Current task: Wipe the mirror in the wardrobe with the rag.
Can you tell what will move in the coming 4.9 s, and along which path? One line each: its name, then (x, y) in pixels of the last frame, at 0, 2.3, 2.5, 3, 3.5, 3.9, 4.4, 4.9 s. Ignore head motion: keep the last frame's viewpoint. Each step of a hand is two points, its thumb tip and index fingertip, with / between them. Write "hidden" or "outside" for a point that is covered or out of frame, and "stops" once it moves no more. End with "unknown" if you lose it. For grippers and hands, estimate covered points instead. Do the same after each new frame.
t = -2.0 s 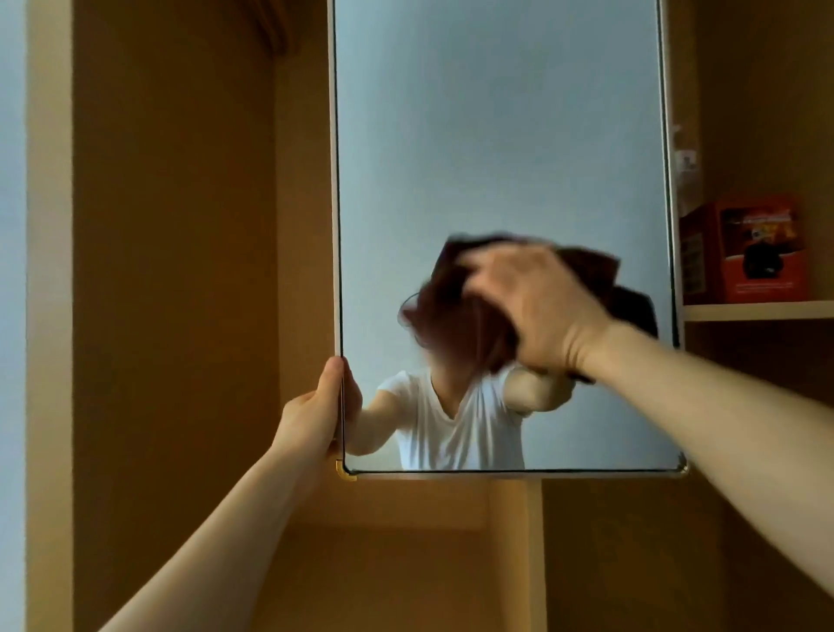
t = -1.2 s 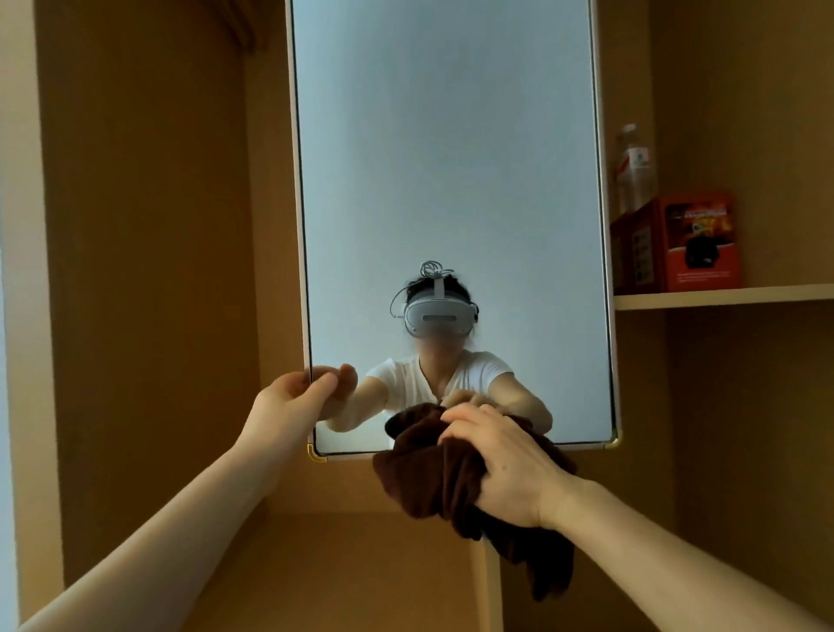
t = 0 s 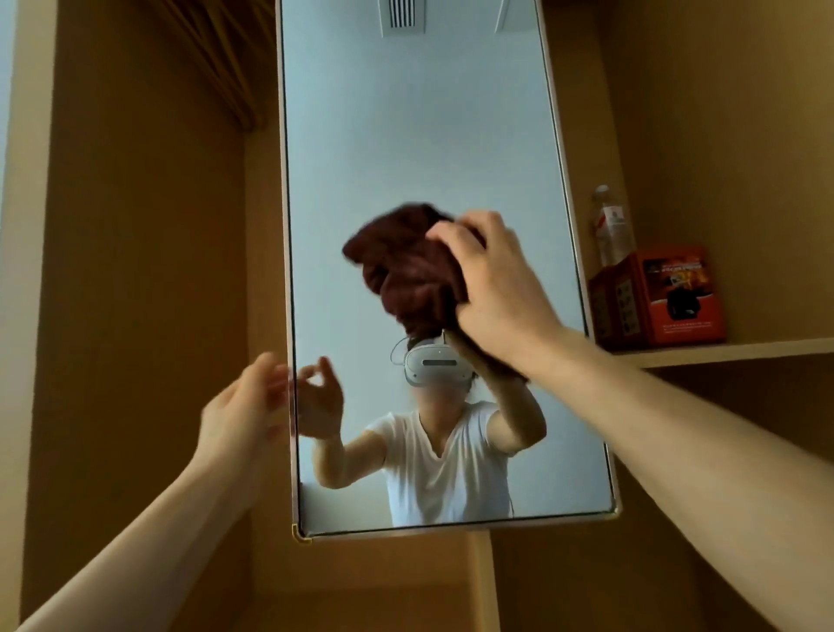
dark brown rag: (430, 274) (521, 406) (529, 293) (581, 463) (550, 339) (565, 475) (549, 406) (516, 321)
left hand: (265, 350)/(289, 364) (293, 373)/(303, 404) (322, 375)/(302, 400) (551, 504)/(543, 405) (523, 367)/(515, 299) (519, 512)/(534, 442) (518, 414)/(529, 359) (483, 335)/(496, 276)
right hand: (457, 298)/(433, 231) (512, 452)/(496, 410) (517, 313)/(515, 273) (561, 521)/(537, 469) (534, 375)/(525, 329) (555, 522)/(538, 471) (537, 439)/(533, 388) (522, 337)/(501, 295)

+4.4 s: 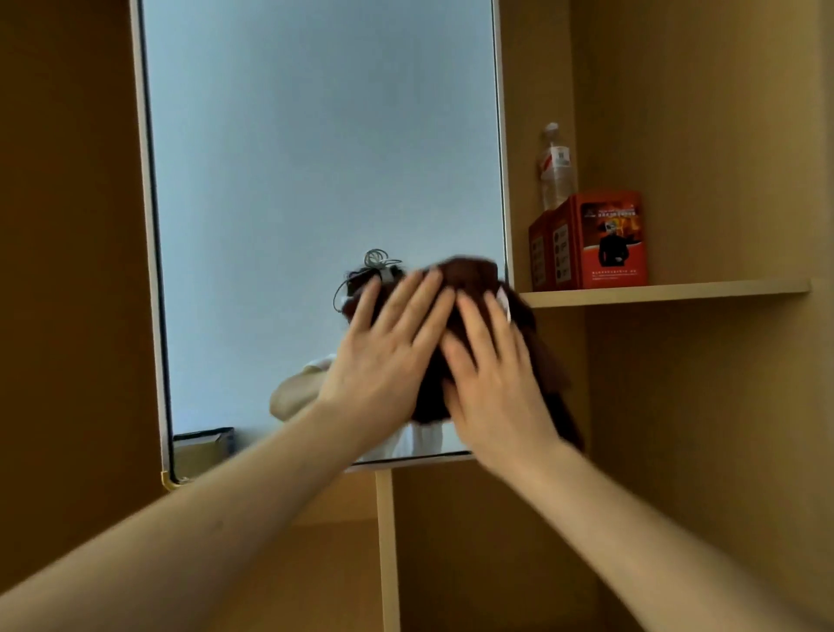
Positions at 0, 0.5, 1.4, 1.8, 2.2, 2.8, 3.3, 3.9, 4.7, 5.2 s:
dark brown rag: (459, 341) (430, 248) (415, 205) (421, 324) (418, 284) (400, 175) outside outside outside outside
left hand: (423, 349)/(441, 291) (390, 261)/(410, 192) (382, 234)/(385, 147) (381, 369)/(388, 283) (378, 323)/(381, 248) (360, 204)/(364, 134) outside outside outside outside
right hand: (445, 377)/(445, 323) (436, 267)/(416, 217) (417, 245)/(391, 181) (395, 378)/(389, 313) (407, 333)/(388, 273) (392, 219)/(379, 162) outside outside outside outside

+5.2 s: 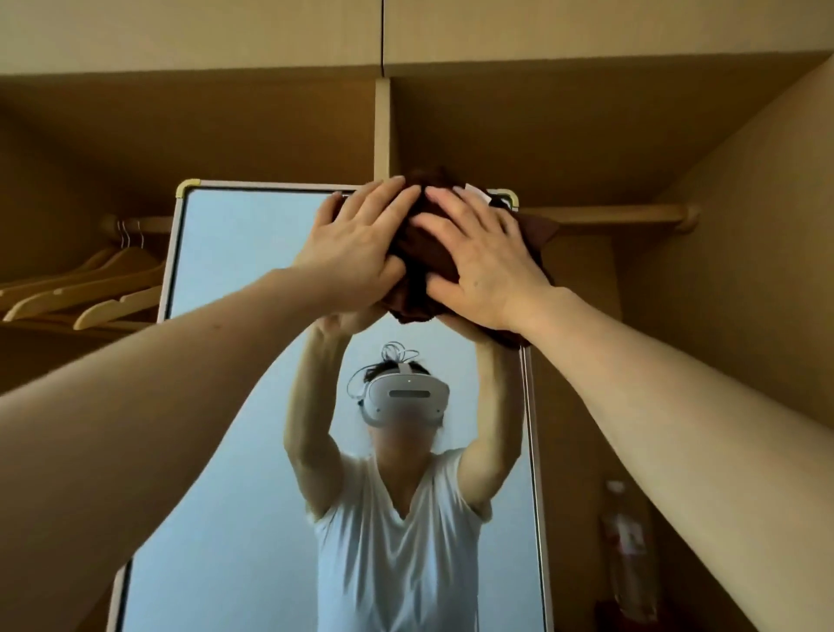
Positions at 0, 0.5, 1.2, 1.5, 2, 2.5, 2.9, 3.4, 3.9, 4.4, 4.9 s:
dark brown rag: (440, 248) (419, 407) (333, 382) (301, 293) (299, 314) (266, 274) (227, 256) (267, 213) (260, 221) (379, 211) (413, 217)
left hand: (394, 256)/(410, 183) (355, 443)/(376, 355) (270, 429)/(296, 344) (237, 311)/(232, 226) (189, 285)/(203, 299) (156, 261)/(217, 306) (129, 253)/(197, 259) (194, 289)/(209, 318) (183, 237)/(163, 220) (346, 189)/(332, 151) (375, 198)/(364, 179)
right hand: (423, 270)/(411, 211) (388, 455)/(383, 387) (318, 429)/(303, 362) (300, 325)/(292, 264) (290, 359)/(291, 296) (257, 301)/(261, 251) (172, 287)/(200, 226) (188, 167)/(237, 152) (182, 185)/(215, 146) (341, 211)/(348, 158) (378, 213)/(385, 165)

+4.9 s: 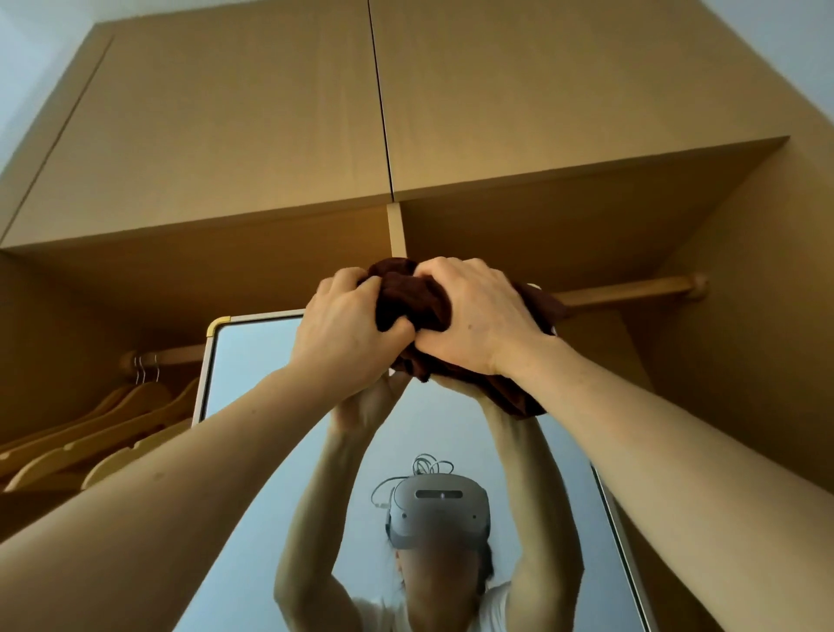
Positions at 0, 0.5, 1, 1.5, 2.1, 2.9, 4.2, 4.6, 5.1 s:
dark brown rag: (443, 326) (508, 325) (524, 354) (592, 493) (600, 547) outside outside outside outside
left hand: (404, 312)/(389, 294) (463, 296)/(443, 265) (495, 365)/(452, 279) (573, 513)/(522, 366) (559, 539)/(536, 429) outside outside/(562, 613) outside outside
right hand: (410, 327)/(410, 280) (466, 302)/(477, 256) (499, 337)/(520, 282) (555, 488)/(591, 419) (574, 540)/(611, 473) outside outside outside outside

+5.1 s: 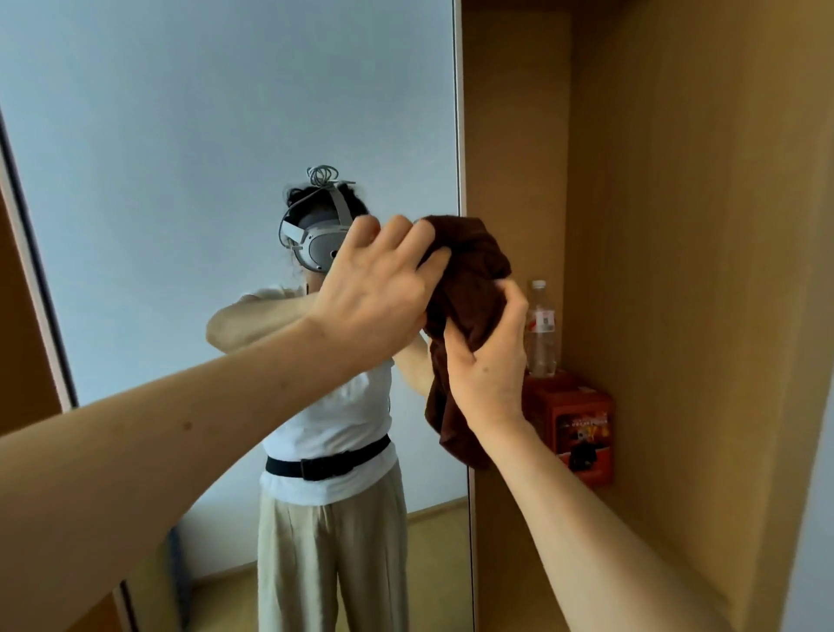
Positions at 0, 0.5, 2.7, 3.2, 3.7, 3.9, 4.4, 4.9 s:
dark brown rag: (467, 313) (471, 459) (482, 568) (485, 621) outside outside outside outside
left hand: (413, 282)/(423, 249) (442, 437)/(456, 403) (463, 524)/(476, 467) unknown
right hand: (446, 317)/(487, 276) (455, 464)/(488, 427) (463, 554)/(483, 524) (468, 623)/(478, 602) outside outside outside outside

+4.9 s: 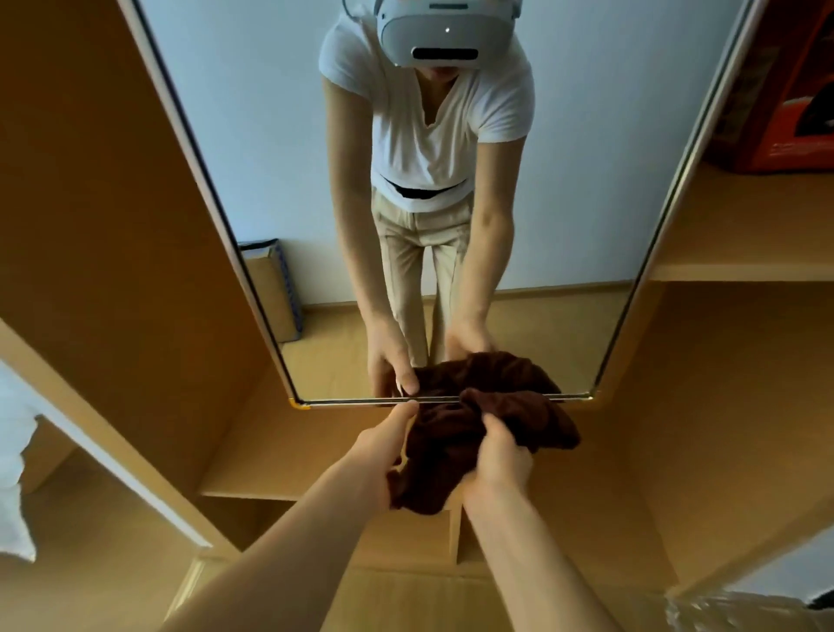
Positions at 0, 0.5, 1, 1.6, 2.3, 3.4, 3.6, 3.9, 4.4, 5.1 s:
dark brown rag: (467, 437) (471, 429) (495, 448) (422, 440) (381, 419) (217, 184) (264, 308) (265, 295) (195, 139) outside
left hand: (423, 405)/(411, 444) (428, 405)/(440, 410) (493, 436)/(511, 445) (441, 422)/(452, 423) (383, 407)/(387, 402) (274, 241)/(181, 149) (313, 342)/(237, 279) (303, 320)/(223, 254) (232, 186)/(153, 81) outside
right hand: (469, 405)/(483, 415) (453, 407)/(460, 415) (495, 421)/(497, 429) (501, 399)/(496, 393) (490, 406)/(493, 388) (514, 410)/(520, 405) (516, 405)/(516, 400) (515, 399)/(516, 393) (576, 369)/(573, 366) outside

